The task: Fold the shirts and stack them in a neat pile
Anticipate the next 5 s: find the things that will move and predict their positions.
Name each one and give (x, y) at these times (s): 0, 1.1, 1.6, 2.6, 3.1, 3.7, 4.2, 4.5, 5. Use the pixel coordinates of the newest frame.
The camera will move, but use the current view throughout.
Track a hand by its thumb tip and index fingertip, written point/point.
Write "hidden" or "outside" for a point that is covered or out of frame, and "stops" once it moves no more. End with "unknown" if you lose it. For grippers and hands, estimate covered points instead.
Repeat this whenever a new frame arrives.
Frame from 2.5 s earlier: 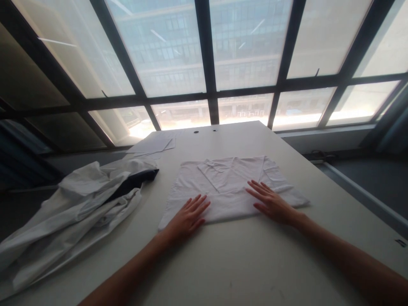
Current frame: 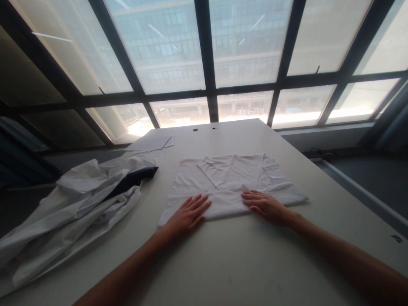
left hand: (205, 217)/(212, 203) (221, 209)/(226, 193) (242, 210)/(246, 194) (240, 208)/(244, 196) (210, 206)/(212, 190) (179, 190)/(179, 181) (192, 159)/(192, 154) (192, 160)/(189, 160) (187, 154)/(186, 153)
right hand: (250, 209)/(241, 205) (250, 210)/(241, 206) (250, 203)/(240, 199) (263, 185)/(264, 176) (269, 183)/(272, 173) (268, 178)/(268, 171) (262, 155)/(261, 151) (260, 155)/(258, 152) (261, 149)/(261, 150)

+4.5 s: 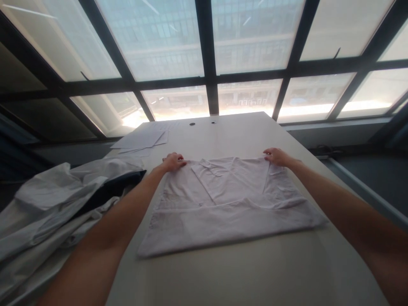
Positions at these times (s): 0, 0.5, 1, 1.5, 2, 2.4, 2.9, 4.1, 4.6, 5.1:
white shirt: (229, 199) (229, 196) (230, 207) (230, 206) (229, 209) (229, 208) (230, 210) (228, 213) stops
left hand: (187, 162)/(183, 162) (180, 157)/(180, 154) (172, 177)/(174, 175) (170, 190)/(176, 191) (167, 194)/(173, 194) (169, 202)/(175, 201) (166, 202)/(171, 201) (167, 204)/(171, 205) (167, 202)/(171, 205) (232, 178)/(235, 168)
right hand: (266, 157)/(263, 153) (268, 151)/(267, 152) (280, 165)/(278, 167) (286, 176)/(280, 175) (290, 174)/(286, 173) (290, 174)/(286, 174) (290, 173)/(287, 173) (284, 178)/(280, 176) (288, 178)/(282, 181) (242, 171)/(237, 160)

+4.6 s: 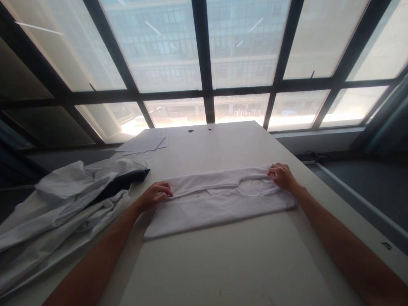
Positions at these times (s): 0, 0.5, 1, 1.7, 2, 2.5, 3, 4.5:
left hand: (170, 193)/(173, 197) (225, 174)/(228, 166) (233, 180)/(234, 172) (232, 179)/(234, 171) (232, 180)/(232, 171) (206, 183)/(206, 174) (175, 184)/(174, 176) (235, 192)/(238, 183)
right hand: (272, 173)/(268, 176) (234, 169)/(230, 160) (252, 168)/(255, 161) (232, 170)/(233, 165) (234, 172)/(236, 166) (234, 173)/(236, 166) (235, 173)/(237, 166) (238, 170)/(236, 164)

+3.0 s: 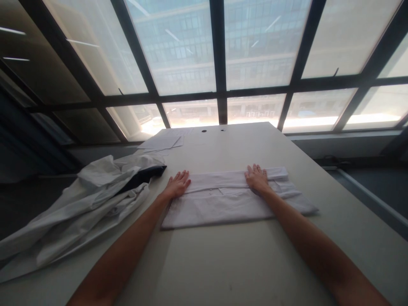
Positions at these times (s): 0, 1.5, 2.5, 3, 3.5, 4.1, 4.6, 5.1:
white shirt: (234, 197) (234, 197) (234, 197) (234, 197) (234, 196) (234, 196) (221, 197) (220, 196)
left hand: (189, 180)/(188, 172) (246, 192)/(250, 184) (248, 194)/(252, 185) (247, 193)/(251, 184) (247, 193)/(251, 184) (248, 193)/(252, 185) (240, 183)/(243, 178) (244, 168)/(238, 162)
right hand: (247, 173)/(249, 167) (250, 170)/(248, 164) (292, 168)/(292, 168) (283, 171)/(290, 174) (284, 177)/(282, 176) (276, 167)/(273, 163) (249, 176)/(248, 171) (266, 169)/(261, 165)

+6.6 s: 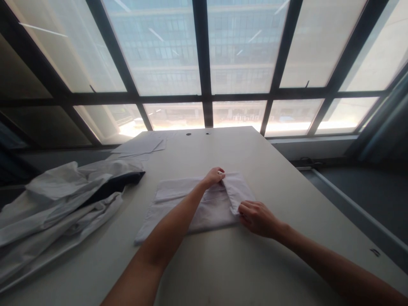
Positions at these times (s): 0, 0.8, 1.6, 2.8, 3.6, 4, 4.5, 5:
left hand: (225, 175)/(225, 173) (245, 191)/(242, 179) (236, 188)/(230, 177) (234, 187)/(231, 177) (234, 186)/(231, 177) (249, 202)/(240, 187) (258, 229)/(260, 209) (257, 232)/(264, 216)
right hand: (243, 216)/(242, 219) (244, 176)/(239, 172) (239, 179)/(239, 172) (243, 199)/(240, 188) (240, 183)/(236, 176) (233, 174)/(231, 169) (235, 173)/(232, 167) (224, 184)/(220, 176)

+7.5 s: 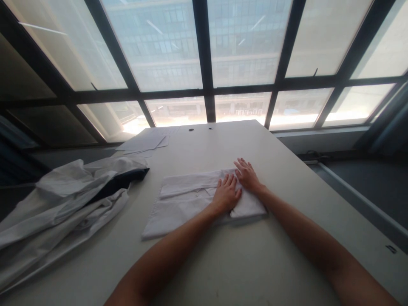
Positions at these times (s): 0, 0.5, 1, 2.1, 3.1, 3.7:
right hand: (237, 170)/(234, 163) (236, 172)/(237, 167) (245, 170)/(247, 164) (239, 171)/(239, 167) (241, 168)/(238, 163) (232, 175)/(230, 170)

